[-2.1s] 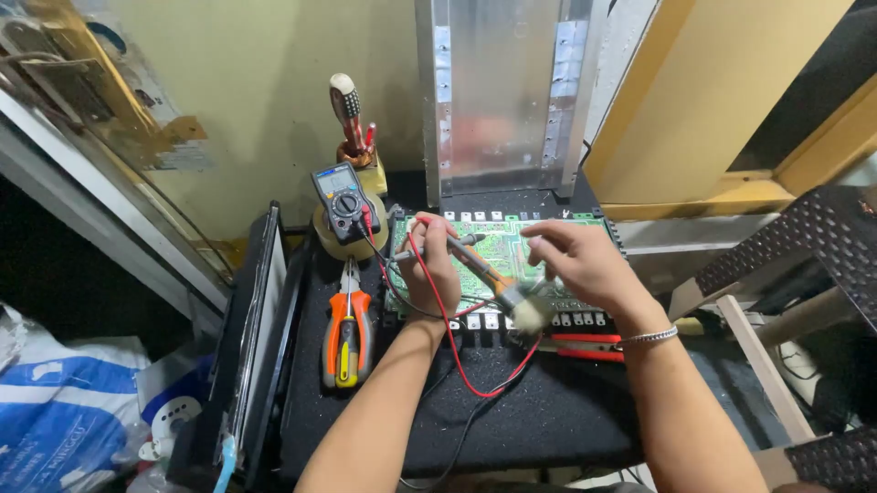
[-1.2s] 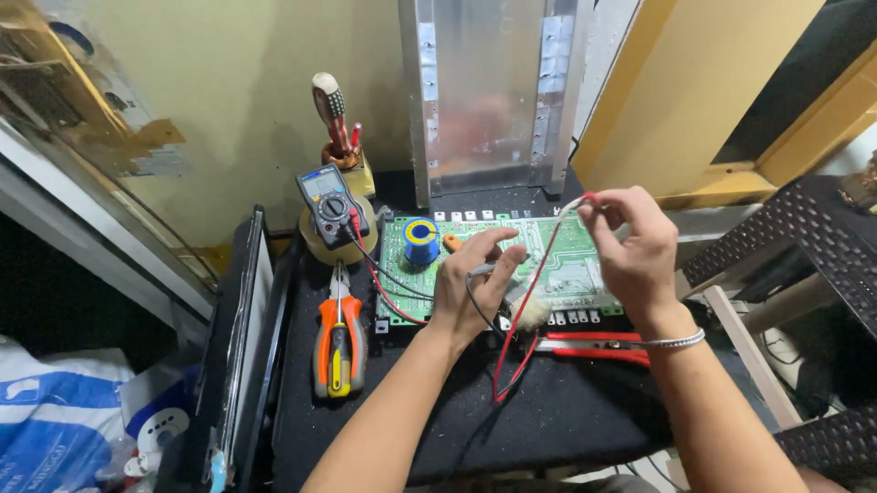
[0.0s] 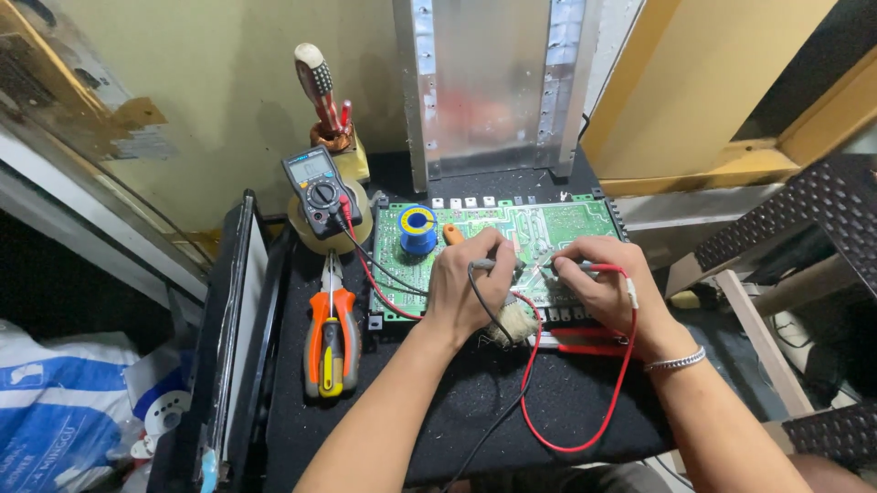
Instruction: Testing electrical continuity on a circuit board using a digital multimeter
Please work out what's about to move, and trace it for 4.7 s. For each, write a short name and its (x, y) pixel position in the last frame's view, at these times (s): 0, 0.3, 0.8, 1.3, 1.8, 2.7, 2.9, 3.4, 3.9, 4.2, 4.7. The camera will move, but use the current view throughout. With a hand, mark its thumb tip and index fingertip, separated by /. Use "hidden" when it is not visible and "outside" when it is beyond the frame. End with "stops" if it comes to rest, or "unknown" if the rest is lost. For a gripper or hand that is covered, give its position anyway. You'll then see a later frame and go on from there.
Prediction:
multimeter probe with red lead: (592, 267) (593, 267) (589, 272) (596, 256) (610, 246) (602, 251) (606, 251) (604, 249) (602, 249) (613, 246) (613, 245)
left hand: (507, 243)/(503, 270) (508, 244)/(503, 269) (508, 244)/(502, 272) (509, 242)/(502, 269) (526, 241)/(518, 264) (526, 260)/(525, 257) stops
right hand: (556, 260)/(556, 267) (556, 261)/(554, 268) (551, 266)/(552, 274) (567, 248)/(563, 253) (582, 237)/(572, 242) (576, 245)/(569, 253) (576, 246)/(569, 254) (575, 243)/(569, 253) (572, 243)/(567, 253) (583, 241)/(577, 252) (583, 240)/(579, 257)

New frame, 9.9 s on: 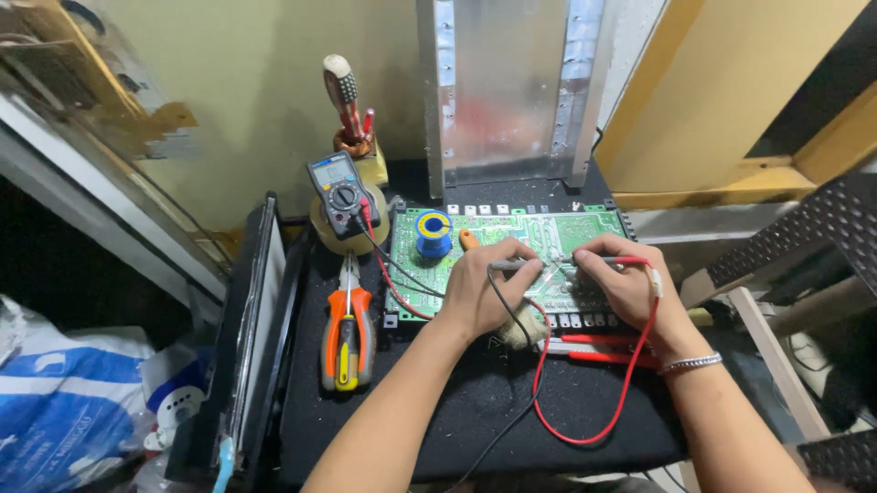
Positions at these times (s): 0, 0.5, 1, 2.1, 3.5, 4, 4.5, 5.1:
multimeter probe with red lead: (612, 260) (601, 249) (600, 257) (606, 260) (608, 260) (633, 248) (603, 210) (599, 222)
right hand: (580, 255)/(574, 263) (573, 248)/(569, 257) (576, 256)/(570, 250) (579, 254)/(569, 250) (577, 257)/(570, 254) (592, 236)/(585, 231) (575, 189)/(570, 202) (571, 205)/(567, 219)

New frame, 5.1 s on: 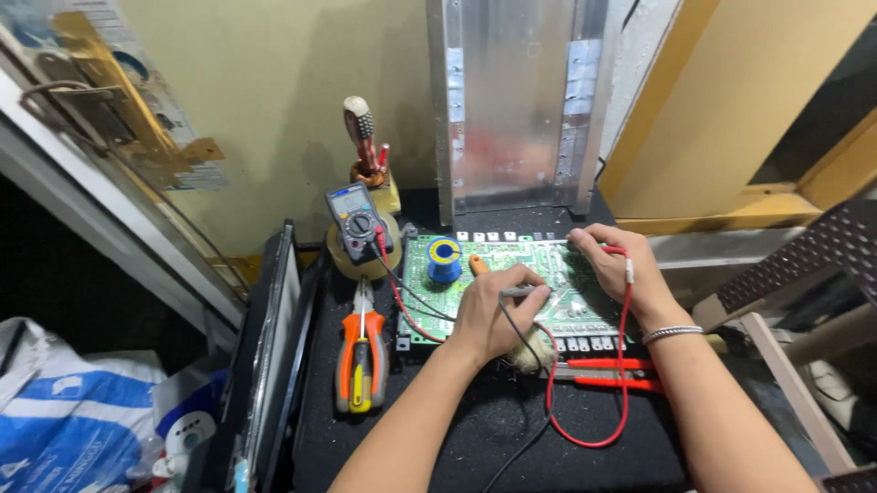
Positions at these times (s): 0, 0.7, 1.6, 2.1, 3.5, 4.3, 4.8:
right hand: (575, 231)/(572, 245) (574, 245)/(569, 237) (571, 249)/(564, 239) (577, 241)/(568, 235) (577, 245)/(569, 244) (567, 249)/(559, 237) (568, 248)/(560, 237)

